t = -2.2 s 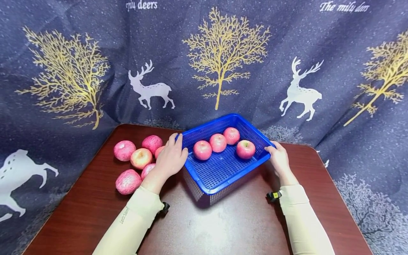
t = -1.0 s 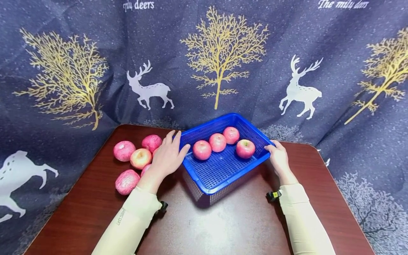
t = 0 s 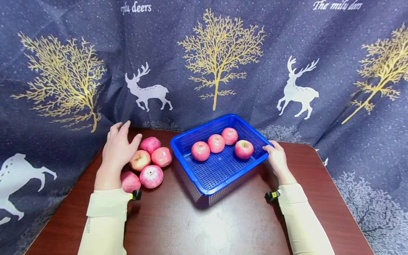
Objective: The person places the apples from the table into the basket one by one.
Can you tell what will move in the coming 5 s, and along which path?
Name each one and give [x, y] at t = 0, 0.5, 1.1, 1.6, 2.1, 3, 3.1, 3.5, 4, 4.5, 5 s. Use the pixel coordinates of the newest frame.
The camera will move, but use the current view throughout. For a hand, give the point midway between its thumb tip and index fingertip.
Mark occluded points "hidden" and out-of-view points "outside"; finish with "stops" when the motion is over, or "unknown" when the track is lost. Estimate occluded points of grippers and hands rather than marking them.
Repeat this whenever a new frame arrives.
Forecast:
pinkish-red apple: [123, 152] [123, 152] [125, 152] [125, 152] [124, 151] [127, 138] [130, 136] [143, 134] [172, 131] [197, 134] [218, 141]
left hand: [133, 128] [119, 132] [126, 143] [126, 144] [125, 144] [127, 130] [131, 129] [145, 126] [175, 124] [203, 130] [225, 138]

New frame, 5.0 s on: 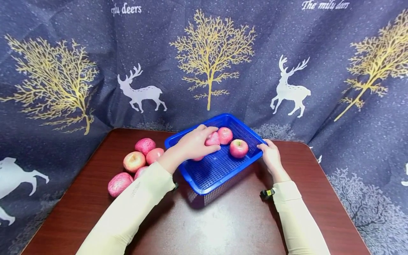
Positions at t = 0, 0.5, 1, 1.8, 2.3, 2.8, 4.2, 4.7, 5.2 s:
pinkish-red apple: [211, 140] [223, 143] [225, 144] [227, 149] [225, 151] [224, 154] stops
left hand: [219, 138] [230, 143] [231, 145] [233, 147] [230, 154] [229, 159] [215, 130] [191, 131] [175, 139]

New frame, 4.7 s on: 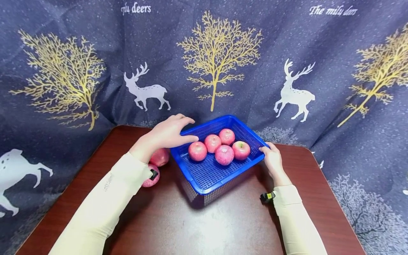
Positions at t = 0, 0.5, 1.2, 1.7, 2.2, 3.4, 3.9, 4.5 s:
large streaked red apple: [125, 182] [125, 182] [125, 182] [125, 182] [125, 182] [125, 181] [123, 178] [122, 168]
left hand: [195, 131] [178, 138] [157, 148] [144, 159] [134, 165] [130, 184] [128, 180] [127, 170]

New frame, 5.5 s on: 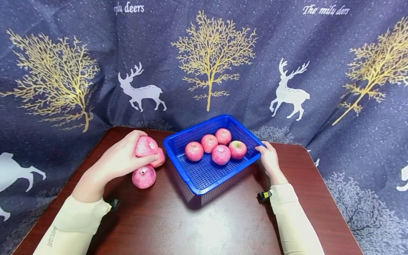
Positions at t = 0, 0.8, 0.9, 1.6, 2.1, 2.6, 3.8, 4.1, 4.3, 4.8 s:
large streaked red apple: [145, 149] [175, 141] [179, 141] [198, 145] [203, 154] [206, 160] [209, 165] stops
left hand: [150, 149] [182, 142] [186, 142] [204, 147] [210, 156] [211, 161] [212, 170] [212, 169] stops

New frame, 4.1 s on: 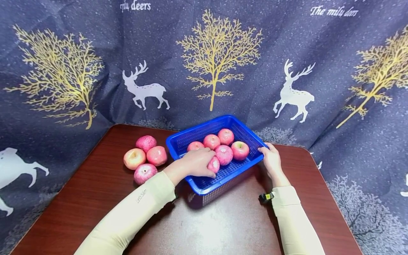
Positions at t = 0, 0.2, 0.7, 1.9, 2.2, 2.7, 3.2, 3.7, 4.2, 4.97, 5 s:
large streaked red apple: [212, 165] [211, 165] [210, 165] [207, 177] stops
left hand: [214, 169] [214, 167] [213, 167] [183, 148] [169, 145] [152, 142] [139, 142] [137, 148] [141, 157] stops

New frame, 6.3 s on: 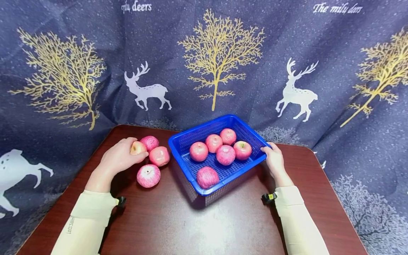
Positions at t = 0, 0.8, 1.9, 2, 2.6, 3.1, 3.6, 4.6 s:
yellow and red apple: [137, 150] [147, 142] [183, 134] [187, 134] [202, 138] [213, 145] [219, 154] [225, 163]
left hand: [140, 147] [149, 137] [187, 130] [191, 130] [207, 138] [218, 146] [224, 158] [230, 167]

